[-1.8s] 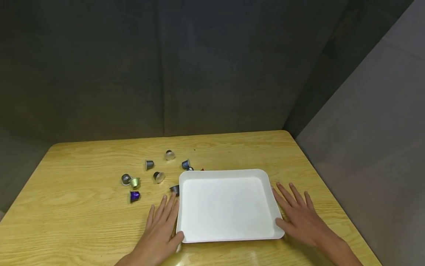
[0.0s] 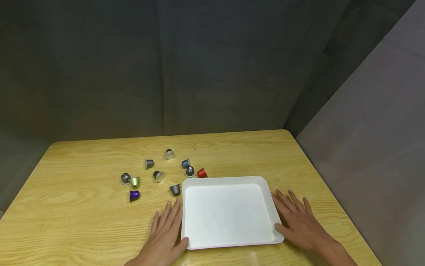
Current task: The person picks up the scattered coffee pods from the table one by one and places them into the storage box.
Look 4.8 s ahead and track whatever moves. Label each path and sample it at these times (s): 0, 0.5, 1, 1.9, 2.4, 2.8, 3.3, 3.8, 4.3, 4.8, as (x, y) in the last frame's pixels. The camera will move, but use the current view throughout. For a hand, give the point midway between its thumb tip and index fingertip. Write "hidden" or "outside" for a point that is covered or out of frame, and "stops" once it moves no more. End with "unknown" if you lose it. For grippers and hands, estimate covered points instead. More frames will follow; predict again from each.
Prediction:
dark gray coffee pod: (175, 190) (175, 190) (175, 190) (175, 190) (175, 190) (175, 190) (175, 189) (175, 189) (175, 181) (186, 176)

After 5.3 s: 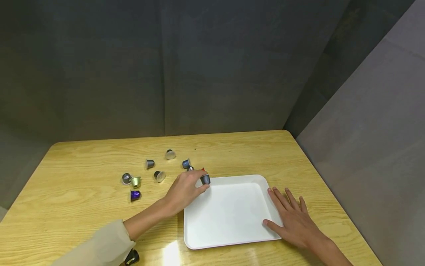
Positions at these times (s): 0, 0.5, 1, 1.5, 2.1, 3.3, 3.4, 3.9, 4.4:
dark gray coffee pod: (205, 180) (223, 185) (235, 186) (246, 185) (251, 184) (257, 185) stops
left hand: (215, 181) (232, 187) (244, 187) (254, 186) (258, 186) (262, 186) stops

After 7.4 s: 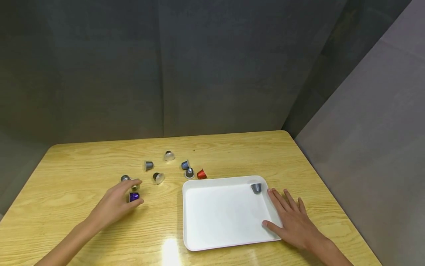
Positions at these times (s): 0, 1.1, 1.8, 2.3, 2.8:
purple coffee pod: (134, 197) (134, 196) (137, 194) (154, 189) (178, 184)
left hand: (151, 188) (144, 195) (148, 194) (164, 189) (187, 184)

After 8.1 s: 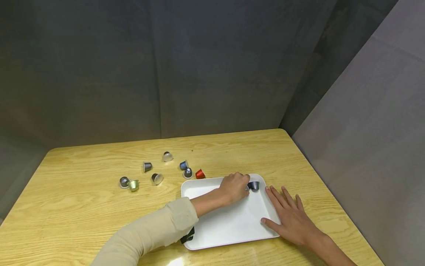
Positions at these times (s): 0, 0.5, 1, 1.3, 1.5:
left hand: (251, 186) (252, 187) (250, 185) (241, 182) (233, 179)

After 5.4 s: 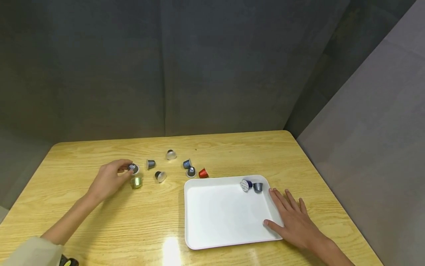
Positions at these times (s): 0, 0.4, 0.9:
dark gray coffee pod: (133, 169) (153, 170) (177, 180)
left hand: (141, 168) (160, 169) (184, 178)

